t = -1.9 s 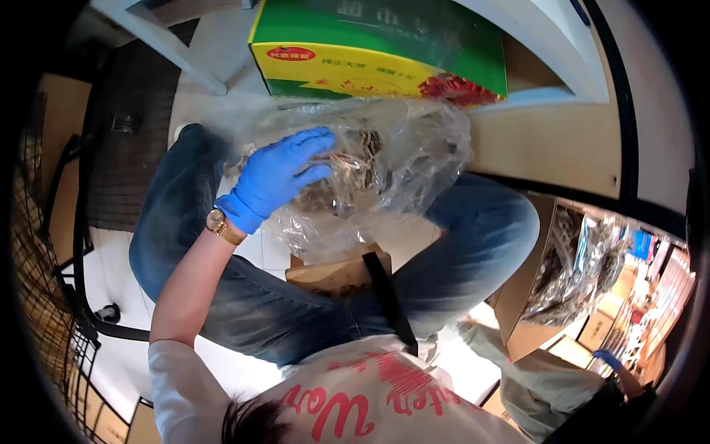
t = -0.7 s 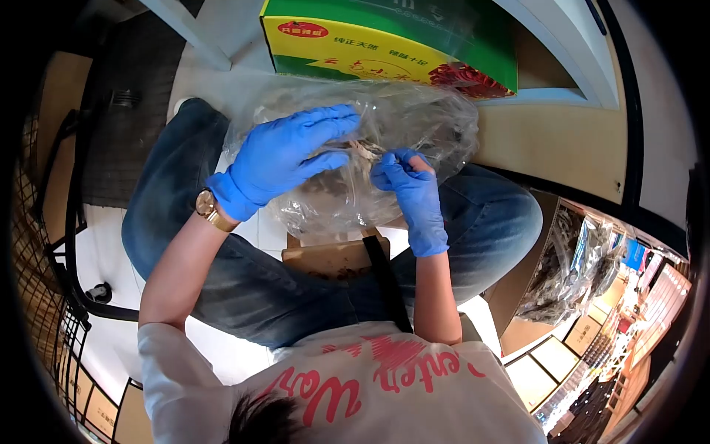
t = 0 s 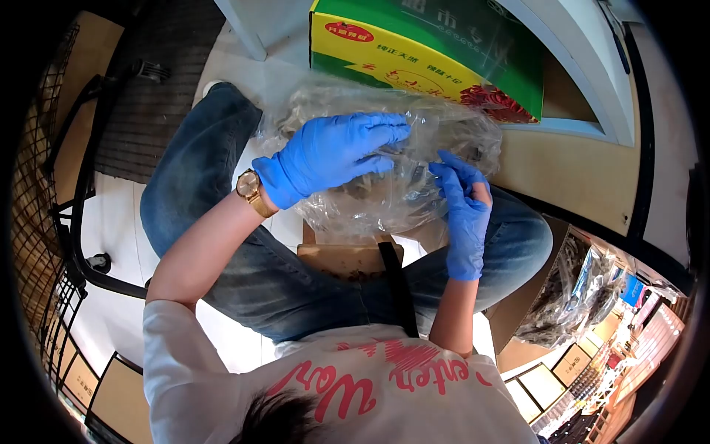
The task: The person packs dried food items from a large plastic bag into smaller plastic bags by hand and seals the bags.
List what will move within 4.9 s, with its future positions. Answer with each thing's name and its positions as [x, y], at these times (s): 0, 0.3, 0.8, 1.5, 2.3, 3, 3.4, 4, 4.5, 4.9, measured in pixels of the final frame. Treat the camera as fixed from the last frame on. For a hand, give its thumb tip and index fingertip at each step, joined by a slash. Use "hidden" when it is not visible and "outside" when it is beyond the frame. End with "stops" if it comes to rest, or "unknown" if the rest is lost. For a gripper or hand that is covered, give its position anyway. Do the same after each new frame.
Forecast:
small clear zip bag: [377, 166] [353, 106] [383, 155] [406, 170] [350, 63] [292, 53] [265, 38] [292, 70] [335, 150] [366, 181]
handful of dried mushroom strips: hidden hidden hidden hidden hidden hidden hidden [356, 166] [399, 159] [453, 163]
left hand: [389, 167]/[404, 133] [334, 90]/[342, 54] [368, 148]/[385, 112] [371, 193]/[417, 192] [307, 80]/[323, 63] [262, 68]/[272, 46] [242, 57]/[247, 40] [279, 72]/[282, 58] [326, 127]/[344, 103] [364, 155]/[385, 131]
right hand: [441, 175]/[442, 157] [438, 188]/[438, 171] [442, 163]/[441, 144] [437, 169]/[435, 163] [425, 201]/[428, 181] [327, 178]/[329, 151] [305, 157]/[321, 132] [355, 175]/[358, 158] [384, 166]/[400, 153] [446, 159]/[475, 151]

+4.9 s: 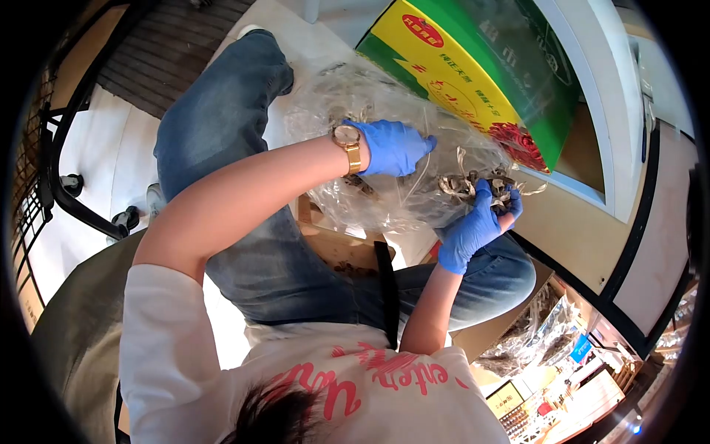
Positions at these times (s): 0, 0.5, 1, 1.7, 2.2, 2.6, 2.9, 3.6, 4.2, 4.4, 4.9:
small clear zip bag: [397, 178] [404, 181] [402, 181] [401, 182] [401, 181] [401, 182] [400, 183] [406, 187] [418, 169] [386, 145] [368, 115]
handful of dried mushroom strips: [486, 189] [467, 185] [440, 160] [431, 171] hidden hidden hidden hidden hidden hidden hidden
left hand: [406, 153]/[429, 137] [411, 157]/[424, 145] [412, 160]/[421, 148] [408, 159]/[407, 155] [405, 157]/[406, 152] [406, 155]/[403, 152] [403, 163]/[400, 159] [400, 154]/[414, 154] [417, 162]/[417, 162] [379, 122]/[379, 119] [343, 98]/[350, 97]
right hand: [482, 183]/[507, 185] [453, 175]/[482, 174] [424, 190]/[430, 171] [428, 194]/[433, 181] [452, 194]/[465, 186] [442, 187]/[448, 179] [429, 185]/[438, 176] [426, 187]/[439, 165] [440, 182]/[447, 162] [453, 169]/[452, 160] [384, 161]/[410, 135]

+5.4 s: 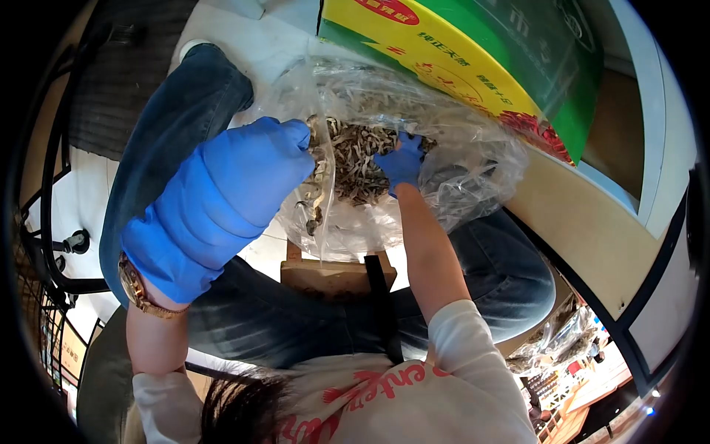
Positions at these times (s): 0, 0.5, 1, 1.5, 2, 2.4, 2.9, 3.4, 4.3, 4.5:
small clear zip bag: [308, 178] [316, 186] [329, 205] [358, 214] [371, 222] [374, 226] [365, 223] stops
handful of dried mushroom strips: hidden [401, 146] [398, 152] [462, 202] [463, 220] [432, 218] [402, 201] [408, 220] hidden hidden
left hand: [276, 176]/[291, 165] [283, 186]/[308, 167] [315, 164]/[329, 156] [339, 182]/[381, 156] [371, 192]/[394, 170] [387, 195]/[407, 176] [364, 189]/[370, 179] [366, 190]/[372, 180] [379, 193]/[384, 178] [375, 193]/[379, 178]
right hand: [376, 159]/[403, 128] [383, 159]/[407, 144] [381, 169]/[394, 154] [439, 205]/[461, 191] [430, 215]/[459, 203] [395, 222]/[444, 194] [385, 215]/[407, 188] [400, 225]/[408, 200] [394, 244]/[394, 215] [392, 240]/[392, 207]

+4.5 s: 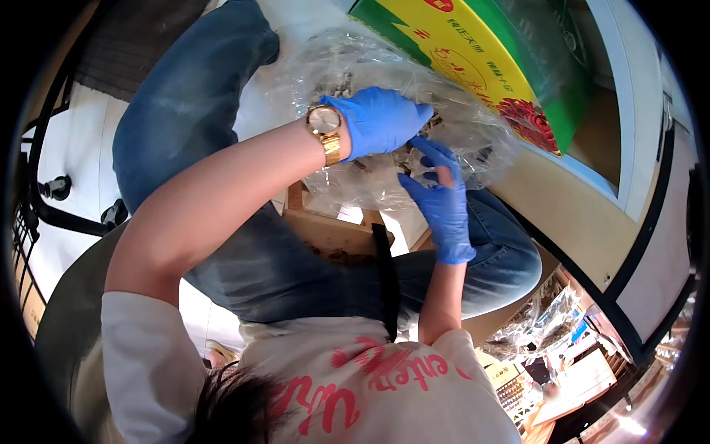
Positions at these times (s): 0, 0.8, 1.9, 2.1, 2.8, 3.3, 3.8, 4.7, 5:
small clear zip bag: [388, 159] [356, 112] [355, 123] [367, 130] [381, 154] [382, 153] [384, 145] [384, 150] [362, 133]
handful of dried mushroom strips: hidden hidden [406, 119] [429, 128] [411, 135] [414, 139] hidden hidden hidden
left hand: [405, 127]/[407, 117] [352, 66]/[352, 64] [351, 83]/[352, 78] [364, 93]/[371, 89] [389, 125]/[387, 121] [409, 111]/[403, 112] [380, 109]/[382, 106] [378, 117]/[382, 115] [359, 100]/[357, 96]
right hand: [412, 176]/[419, 141] [410, 141]/[412, 128] [385, 130]/[397, 116] [420, 135]/[439, 126] [398, 141]/[418, 105] [412, 146]/[419, 100] [420, 164]/[424, 130] [418, 137]/[425, 109] [445, 122]/[445, 105]

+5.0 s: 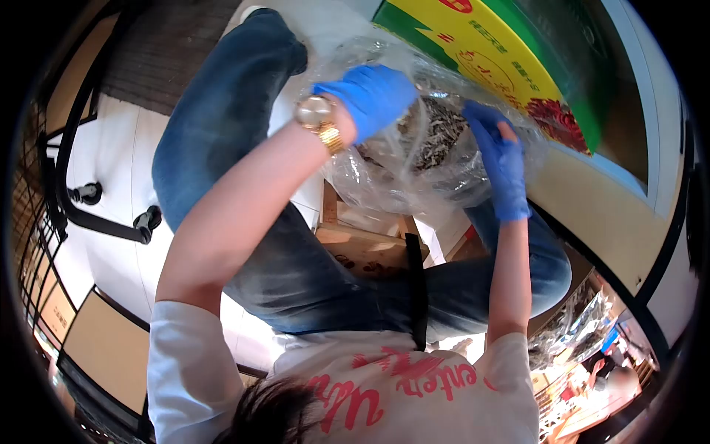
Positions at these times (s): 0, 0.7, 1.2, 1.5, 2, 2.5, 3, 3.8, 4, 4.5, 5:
small clear zip bag: [394, 139] [379, 106] [380, 106] [390, 116] [407, 150] [405, 135] [391, 142] [387, 133] [388, 133] [393, 138] [405, 154]
handful of dried mushroom strips: hidden hidden [414, 131] [435, 116] [460, 136] hidden hidden hidden hidden hidden hidden
left hand: [389, 105]/[387, 102] [364, 97]/[370, 91] [362, 87]/[374, 82] [378, 91]/[383, 87] [411, 121]/[414, 118] [392, 108]/[394, 109] [383, 104]/[382, 105] [375, 110]/[377, 111] [382, 114]/[382, 115] [391, 105]/[395, 92] [400, 127]/[404, 121]
right hand: [475, 125]/[474, 107] [382, 152]/[384, 119] [403, 144]/[405, 129] [416, 129]/[422, 115] [443, 135]/[467, 117] [469, 139]/[477, 121] [411, 158]/[423, 127] [412, 165]/[412, 155] [405, 161]/[407, 151] [429, 151]/[435, 148] [428, 157]/[442, 135]

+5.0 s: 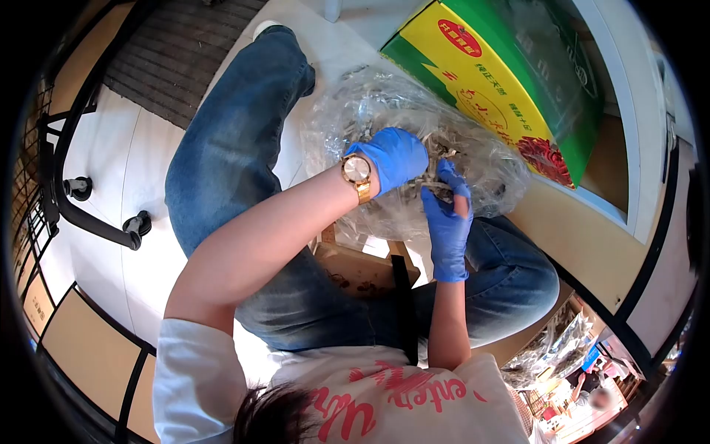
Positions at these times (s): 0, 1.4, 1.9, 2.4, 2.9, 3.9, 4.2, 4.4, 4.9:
small clear zip bag: [408, 186] [403, 190] [406, 191] [395, 205] [493, 266] [471, 188] [428, 153] [417, 177] [398, 197]
left hand: [406, 162]/[409, 156] [391, 159]/[390, 158] [389, 168]/[389, 165] [383, 194]/[383, 190] [506, 248]/[504, 237] [451, 157]/[439, 157] [360, 142]/[361, 145] [365, 198]/[367, 195] [371, 249]/[362, 250]
right hand: [430, 191]/[445, 173] [432, 202]/[442, 178] [431, 209]/[432, 191] [418, 205]/[420, 196] [524, 222]/[522, 202] [510, 192]/[500, 199] [397, 192]/[405, 165] [384, 171]/[396, 153] [395, 112]/[404, 113]

